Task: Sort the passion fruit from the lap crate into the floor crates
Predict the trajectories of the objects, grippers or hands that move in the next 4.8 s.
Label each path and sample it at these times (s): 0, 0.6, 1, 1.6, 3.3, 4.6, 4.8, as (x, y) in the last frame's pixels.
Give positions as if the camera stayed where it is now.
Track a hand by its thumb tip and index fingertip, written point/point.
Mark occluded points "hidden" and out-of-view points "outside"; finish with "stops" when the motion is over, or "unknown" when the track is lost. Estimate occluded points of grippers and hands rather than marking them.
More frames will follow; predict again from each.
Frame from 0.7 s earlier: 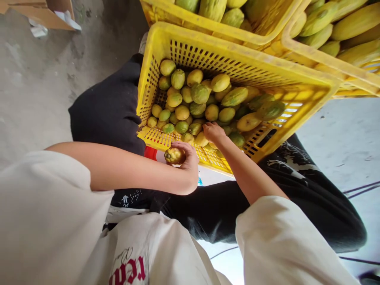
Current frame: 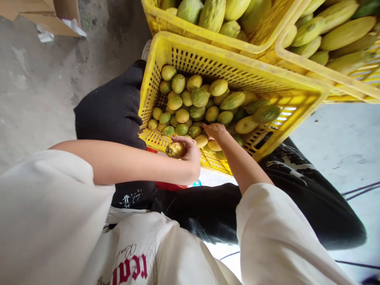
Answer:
yellow-orange ridged fruit: hidden hidden (222, 112) (224, 105) (200, 126) (197, 126) (196, 126)
green ridged fruit: hidden (217, 125) (250, 138) (268, 126) (235, 140) (235, 142) (234, 144)
right hand: (209, 138)/(203, 127) (212, 130)/(215, 117) (216, 135)/(212, 119) (320, 110)/(276, 105) (259, 113)/(241, 123) (245, 129)/(235, 127) (235, 130)/(234, 130)

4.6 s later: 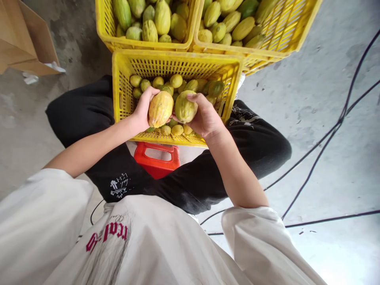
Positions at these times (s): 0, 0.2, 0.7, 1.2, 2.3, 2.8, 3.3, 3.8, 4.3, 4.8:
green ridged fruit: (186, 106) (186, 108) (190, 104) (191, 104) (191, 105) (193, 109) (194, 107) (197, 109) (197, 109) (201, 108)
right hand: (185, 93)/(182, 96) (178, 95)/(183, 99) (197, 91)/(192, 91) (185, 89)/(190, 94) (190, 87)/(189, 92) (201, 71)/(191, 94) (202, 82)/(194, 97) (205, 85)/(199, 94) (212, 75)/(200, 92) (209, 88)/(206, 91)

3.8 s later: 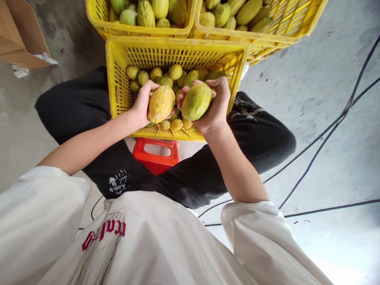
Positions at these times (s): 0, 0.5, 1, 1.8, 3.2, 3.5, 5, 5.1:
yellow-orange ridged fruit: (161, 104) (161, 103) (161, 104) (161, 105) (163, 106) (163, 106) (157, 90) (155, 87)
green ridged fruit: (197, 101) (197, 101) (201, 101) (197, 101) (193, 89) (201, 94) (199, 91) (195, 96)
left hand: (156, 87)/(170, 93) (156, 86)/(170, 90) (155, 86)/(171, 94) (158, 87)/(171, 92) (158, 90)/(170, 92) (158, 89)/(171, 96) (159, 66)/(162, 78) (155, 63)/(160, 75)
right hand: (206, 75)/(200, 85) (213, 63)/(200, 83) (210, 78)/(206, 82) (211, 70)/(204, 84) (207, 73)/(202, 68) (209, 69)/(210, 76) (206, 63)/(201, 72) (196, 72)/(195, 75)

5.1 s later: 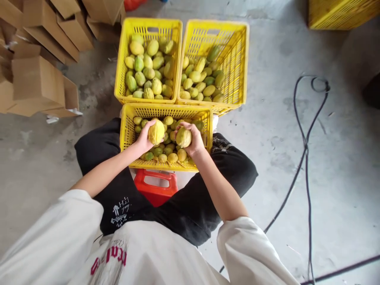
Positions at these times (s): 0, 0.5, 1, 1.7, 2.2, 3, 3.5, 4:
yellow-orange ridged fruit: (156, 131) (148, 146) hidden hidden hidden hidden hidden hidden
green ridged fruit: (183, 137) (182, 148) hidden hidden hidden hidden hidden hidden
left hand: (157, 118)/(159, 125) (149, 136)/(150, 135) (145, 126)/(147, 119) (167, 195)/(159, 192) (170, 192)/(162, 192) (171, 195)/(163, 193) (167, 189)/(166, 187) (165, 187)/(164, 186)
right hand: (182, 124)/(182, 125) (184, 136)/(183, 137) (181, 132)/(178, 130) (168, 172)/(166, 163) (165, 169)/(166, 166) (167, 170)/(167, 171) (166, 170)/(167, 166) (160, 159)/(161, 157)

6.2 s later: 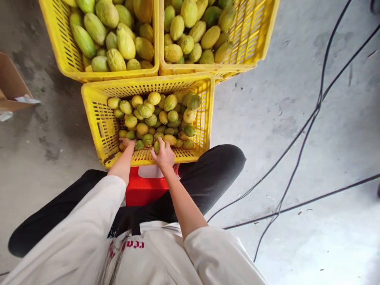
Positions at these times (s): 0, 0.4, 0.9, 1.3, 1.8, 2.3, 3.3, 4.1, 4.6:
pale yellow bumpy fruit: hidden hidden hidden hidden (125, 151) (123, 169) (133, 167) (130, 172) (132, 179)
yellow-green round fruit: (158, 146) (158, 145) (157, 146) (156, 145) (156, 142) (157, 147) (164, 169) (160, 173) (160, 171)
left hand: (136, 138)/(130, 138) (134, 139)/(122, 137) (135, 139)/(124, 136) (135, 139)/(121, 133) (126, 147)/(119, 149) (108, 162)/(120, 160) (120, 162)/(134, 157) (118, 170)/(128, 164) (121, 175)/(128, 170)
right hand: (153, 148)/(158, 137) (153, 147)/(158, 136) (152, 147)/(157, 137) (151, 147)/(156, 136) (151, 145)/(156, 133) (152, 150)/(155, 138) (161, 167)/(161, 160) (164, 170)/(159, 162) (158, 171)/(158, 159)

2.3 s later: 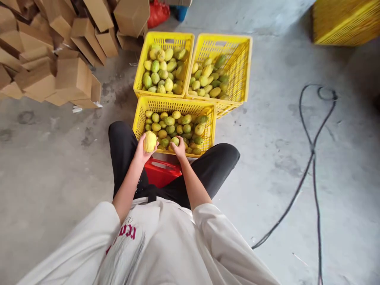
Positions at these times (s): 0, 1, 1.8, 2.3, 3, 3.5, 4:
yellow-green round fruit: (175, 142) (179, 150) (177, 147) (177, 147) (173, 144) stops
left hand: (144, 132)/(151, 134) (152, 134)/(161, 135) (149, 138)/(157, 136) (152, 138)/(156, 139) (150, 137)/(158, 139) (148, 141)/(158, 135) (151, 139)/(161, 138)
right hand: (170, 142)/(174, 137) (178, 145)/(179, 143) (182, 142)/(178, 139) (177, 142)/(177, 137) (178, 139)/(171, 139) (178, 142)/(172, 137) (174, 141)/(169, 139)

